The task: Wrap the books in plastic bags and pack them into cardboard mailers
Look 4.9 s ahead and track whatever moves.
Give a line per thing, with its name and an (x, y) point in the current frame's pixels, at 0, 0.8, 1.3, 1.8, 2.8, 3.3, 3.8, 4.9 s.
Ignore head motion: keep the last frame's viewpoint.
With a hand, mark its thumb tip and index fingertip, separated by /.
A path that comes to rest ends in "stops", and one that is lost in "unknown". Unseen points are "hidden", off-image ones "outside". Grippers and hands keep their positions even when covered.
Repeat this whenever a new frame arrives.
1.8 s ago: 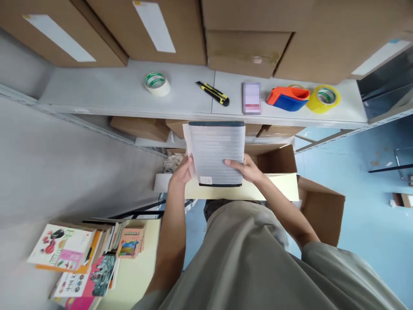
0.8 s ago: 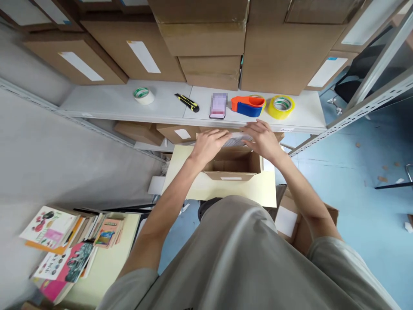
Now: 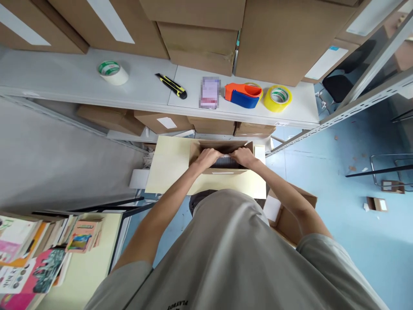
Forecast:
orange and blue tape dispenser: (243, 95) (243, 95) (243, 95) (243, 95) (243, 95) (243, 95) (239, 94) (232, 162)
left hand: (222, 158)/(224, 159) (204, 167)/(198, 156) (210, 177)/(204, 165) (208, 166)/(194, 145) (201, 168)/(204, 164) (203, 164)/(206, 163) (228, 119)/(234, 113) (227, 171)/(225, 166)
right hand: (232, 157)/(230, 156) (246, 159)/(245, 152) (236, 177)/(236, 170) (243, 160)/(248, 141) (244, 162)/(239, 160) (245, 164)/(239, 162) (242, 104)/(245, 89) (227, 170)/(228, 165)

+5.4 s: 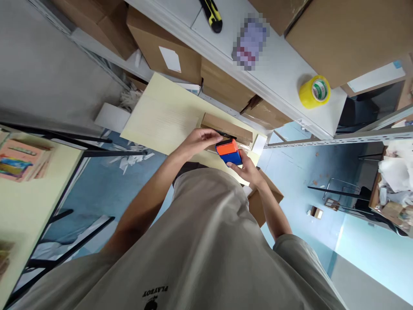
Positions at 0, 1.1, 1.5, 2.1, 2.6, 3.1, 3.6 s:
small cardboard mailer box: (226, 134) (226, 134) (226, 134) (216, 139) (223, 141) (228, 141) (228, 143)
orange and blue tape dispenser: (229, 152) (226, 126) (214, 119) (211, 121) (234, 133) (238, 142) hidden
left hand: (226, 138)/(222, 138) (191, 119)/(187, 127) (197, 125)/(195, 130) (207, 140)/(205, 126) (213, 141)/(211, 132) (221, 144)/(215, 125) (222, 147)/(213, 129)
right hand: (225, 163)/(232, 158) (216, 127)/(239, 137) (201, 117)/(228, 130) (197, 117)/(223, 133) (221, 134)/(245, 141) (223, 146)/(236, 147) unknown

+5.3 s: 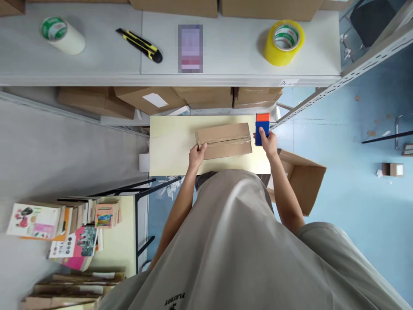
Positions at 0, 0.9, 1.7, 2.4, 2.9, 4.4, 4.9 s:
small cardboard mailer box: (224, 141) (202, 136) stops
orange and blue tape dispenser: hidden (235, 147) (236, 169) (251, 208) (251, 206) (245, 156) (244, 160)
left hand: (205, 143)/(203, 149) (188, 153)/(185, 152) (221, 175)/(218, 166) (237, 214)/(237, 205) (238, 212)/(236, 211) (214, 153)/(210, 152) unknown

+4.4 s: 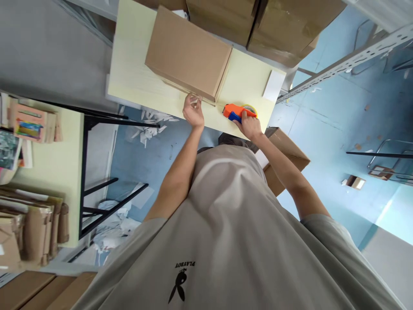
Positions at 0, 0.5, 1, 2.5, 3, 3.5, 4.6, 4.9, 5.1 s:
small cardboard mailer box: (188, 57) (188, 57) (192, 63) (199, 72) (202, 83) (205, 82) (196, 73) (202, 73) (202, 71)
orange and blue tape dispenser: (239, 114) (236, 118) (237, 119) (249, 90) (213, 116) (213, 116) (243, 105) (227, 116) (227, 118)
right hand: (235, 119)/(243, 114) (233, 124)/(238, 121) (234, 124)/(237, 121) (245, 96)/(250, 90) (212, 125)/(215, 119) (211, 124)/(214, 120) (239, 111)/(244, 107) (225, 125)/(226, 118) (223, 124)/(223, 121)

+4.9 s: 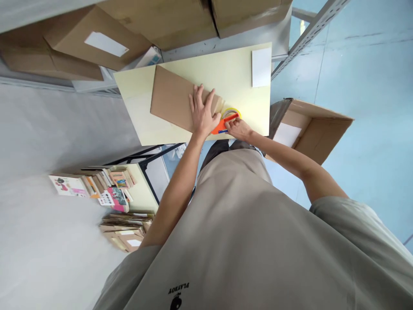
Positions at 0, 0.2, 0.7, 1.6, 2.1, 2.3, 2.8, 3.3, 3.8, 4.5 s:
small cardboard mailer box: (185, 101) (184, 99) (184, 98) (187, 104) (187, 104) (187, 103) (180, 109) (185, 109) (185, 109) (188, 107)
orange and blue tape dispenser: (226, 121) (226, 123) (225, 125) (244, 115) (240, 121) (240, 123) (243, 98) outside outside hidden
left hand: (220, 116)/(215, 90) (223, 119)/(221, 98) (227, 116)/(221, 99) (224, 96)/(214, 79) (223, 94)/(215, 75) (222, 95)/(214, 73) (217, 95)/(213, 72) outside (197, 91)/(203, 91) (216, 115)/(212, 104)
right hand: (226, 131)/(226, 123) (224, 132)/(225, 127) (227, 130)/(224, 126) (239, 124)/(244, 114) (235, 127)/(240, 124) (233, 129)/(239, 126) (235, 107)/(247, 107) outside outside (220, 135)/(218, 131)

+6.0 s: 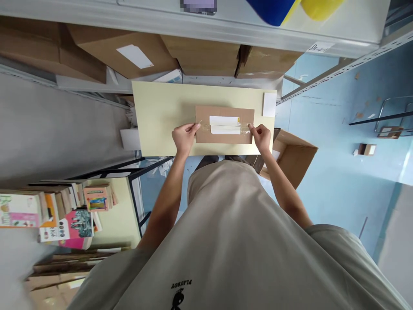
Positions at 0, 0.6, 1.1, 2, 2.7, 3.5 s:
small cardboard mailer box: (224, 125) (231, 119) (229, 117) (232, 112) stops
white shipping label: (269, 104) (269, 104) (269, 104) (269, 104) (268, 101) (273, 85)
left hand: (199, 124)/(197, 126) (207, 127)/(201, 124) (205, 138)/(204, 134) (237, 116)/(235, 112) (256, 109)/(254, 107) (266, 110)/(262, 100)
right hand: (250, 121)/(256, 134) (253, 126)/(251, 129) (252, 138)/(248, 131) (261, 115)/(258, 110) (267, 109)/(265, 111) (274, 72)/(273, 78)

